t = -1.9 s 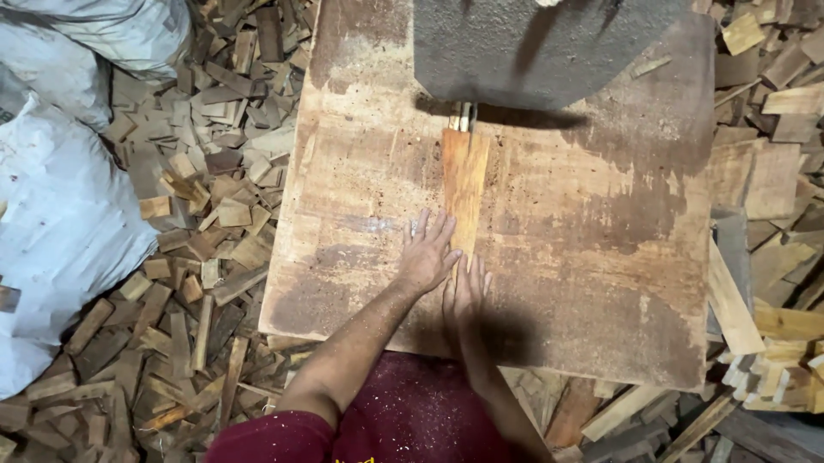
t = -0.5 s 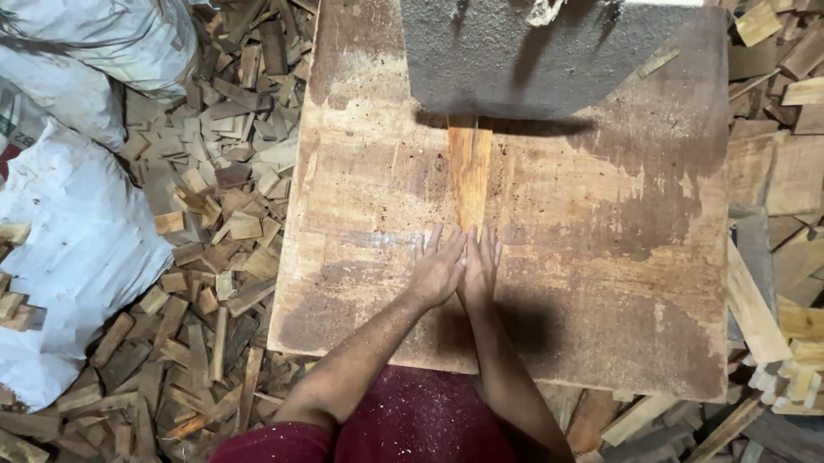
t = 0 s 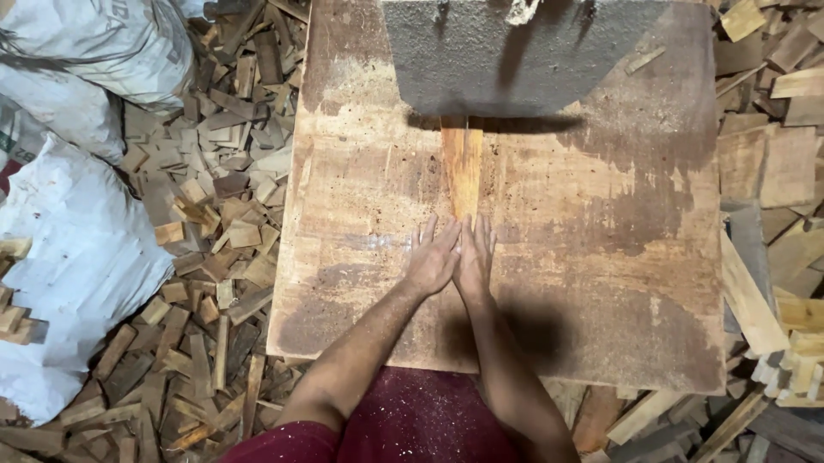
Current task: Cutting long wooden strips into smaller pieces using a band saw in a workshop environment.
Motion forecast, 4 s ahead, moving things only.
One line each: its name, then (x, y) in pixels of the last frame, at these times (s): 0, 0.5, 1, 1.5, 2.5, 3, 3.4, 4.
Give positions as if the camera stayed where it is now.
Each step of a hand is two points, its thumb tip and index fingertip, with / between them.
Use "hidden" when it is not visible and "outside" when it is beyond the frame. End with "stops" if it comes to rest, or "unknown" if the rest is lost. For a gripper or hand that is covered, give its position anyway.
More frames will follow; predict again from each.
yellow wooden strip with a pale cut edge: (465, 177) (461, 227) (463, 234) (465, 183) (469, 168) (472, 162) stops
left hand: (459, 249)/(457, 220) (455, 319)/(453, 287) (460, 319)/(453, 284) (461, 256)/(456, 227) (466, 233)/(461, 207) (468, 222)/(463, 199) (462, 237)/(457, 214) (457, 261)/(446, 234)
right hand: (453, 238)/(469, 215) (454, 306)/(465, 281) (456, 330)/(462, 308) (459, 264)/(467, 240) (457, 235)/(468, 210) (467, 224)/(469, 203) (461, 217)/(471, 192) (463, 209)/(473, 184)

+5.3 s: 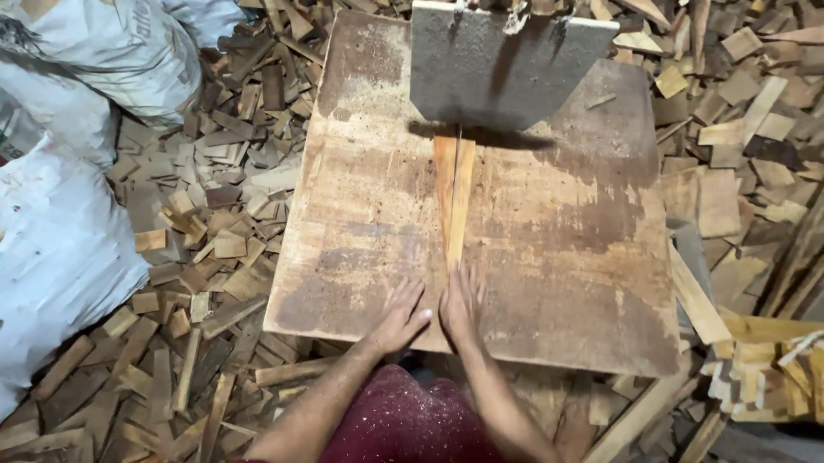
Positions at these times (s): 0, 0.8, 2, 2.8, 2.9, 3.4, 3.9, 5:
yellow wooden strip with a pale cut edge: (460, 203) (401, 247) (399, 177) (394, 164) (393, 181) (393, 287) (374, 277) (438, 232)
tapered orange wood offcut: (444, 186) (394, 259) (395, 182) (392, 172) (392, 188) (407, 289) (405, 315) (641, 174)
small pale wood wedge: hidden hidden hidden (478, 173) (476, 200) (517, 264) stops
left hand: (429, 312)/(419, 281) (407, 274)/(397, 225) (408, 197)/(394, 157) (402, 179)/(388, 138) (407, 203)/(389, 166) (401, 289)/(383, 285) (367, 273)/(368, 263) (437, 230)/(429, 213)
right hand: (450, 288)/(457, 262) (492, 259)/(495, 249) (482, 181)/(489, 172) (482, 179)/(491, 169) (484, 209)/(493, 199) (467, 298)/(468, 286) (408, 325)/(403, 290) (549, 269)/(561, 256)

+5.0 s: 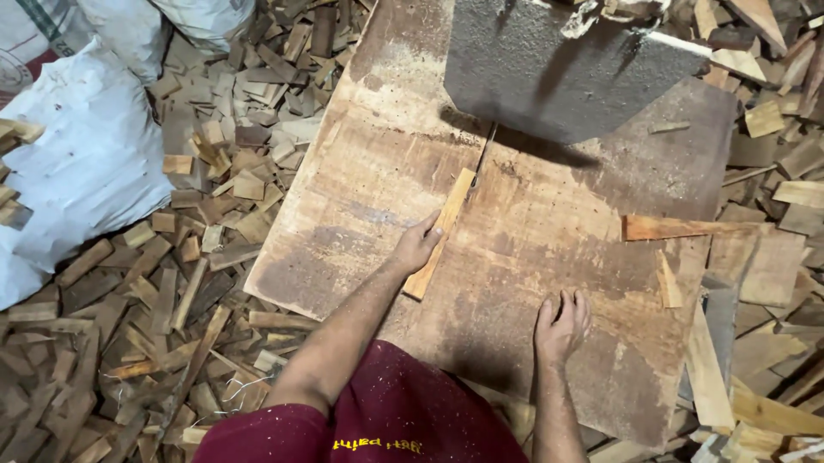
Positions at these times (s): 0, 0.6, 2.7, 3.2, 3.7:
yellow wooden strip with a pale cut edge: (440, 233) (421, 251) outside outside (335, 386)
left hand: (439, 231)/(436, 211) (420, 250)/(415, 231) outside outside (353, 455)/(341, 425)
right hand: (547, 302)/(564, 292) (610, 282)/(633, 275) unknown

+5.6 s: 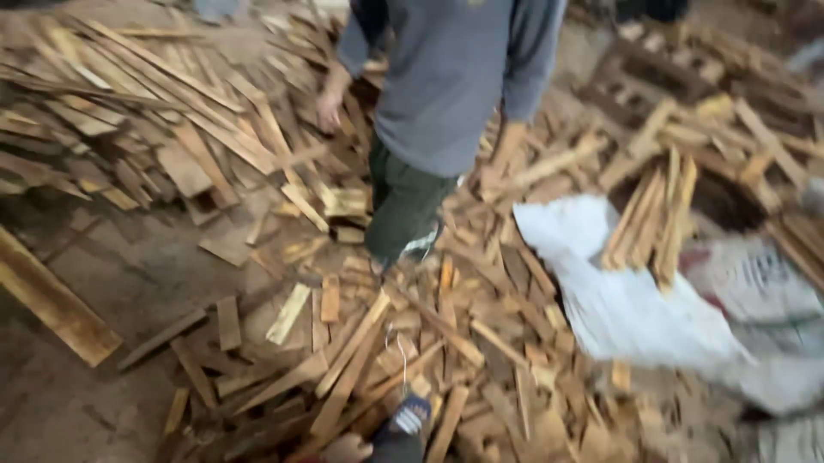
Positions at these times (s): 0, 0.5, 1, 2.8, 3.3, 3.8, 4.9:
thick reddish-brown wooden plank: (534, 269) (534, 269) (534, 269) (534, 269) (534, 269) (534, 269) (514, 262)

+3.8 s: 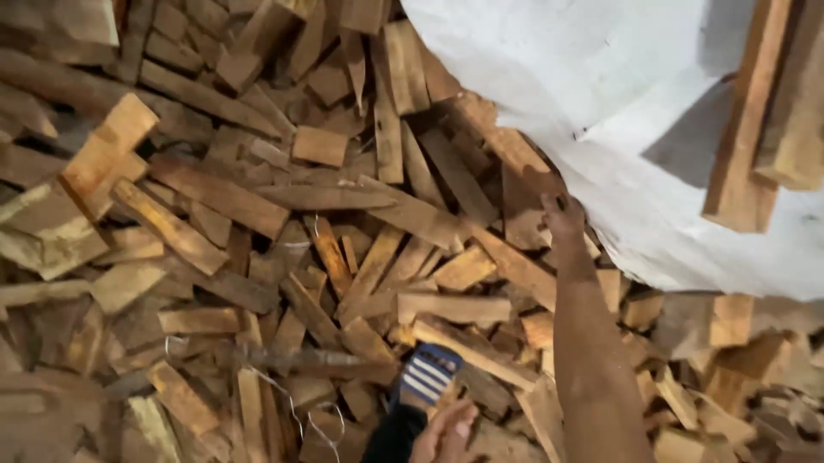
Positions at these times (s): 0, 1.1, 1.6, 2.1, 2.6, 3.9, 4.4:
thick reddish-brown wooden plank: (509, 144) (434, 330) outside (423, 451) (423, 429) outside outside
flat brown wooden slat: (474, 354) (474, 354) (474, 354) (474, 354) (490, 326) outside outside
left hand: (461, 419)/(458, 410) (423, 408)/(422, 390) outside outside/(435, 459) (431, 455)/(433, 441) outside outside
right hand: (542, 202)/(555, 192) (456, 403)/(465, 385) outside (534, 374)/(541, 367) (499, 386)/(505, 381) outside outside

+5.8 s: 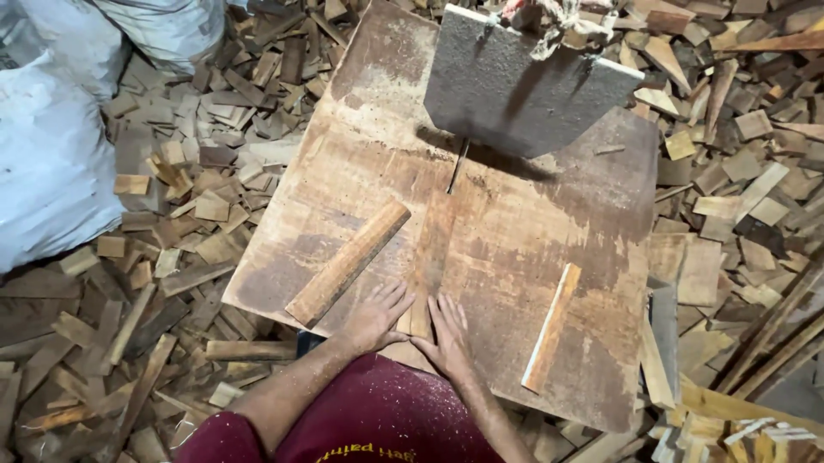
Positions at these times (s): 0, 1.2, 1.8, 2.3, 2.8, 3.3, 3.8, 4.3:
flat brown wooden slat: (429, 264) (436, 226) (445, 183) (450, 164) (449, 147) (452, 151) (431, 246) (419, 302)
thin brown wood offcut: hidden hidden hidden hidden hidden hidden (444, 249) (493, 282)
left hand: (405, 342)/(411, 293) (415, 306)/(417, 262) (426, 254)/(431, 213) (432, 223)/(440, 183) (437, 197)/(445, 159) (438, 188)/(448, 152) (419, 308)/(411, 269) (402, 331)/(409, 322)
right hand: (410, 340)/(431, 297) (416, 306)/(436, 268) (431, 258)/(453, 222) (452, 224)/(462, 189) (456, 198)/(465, 162) (458, 188)/(467, 152) (422, 319)/(439, 287) (516, 324)/(505, 318)

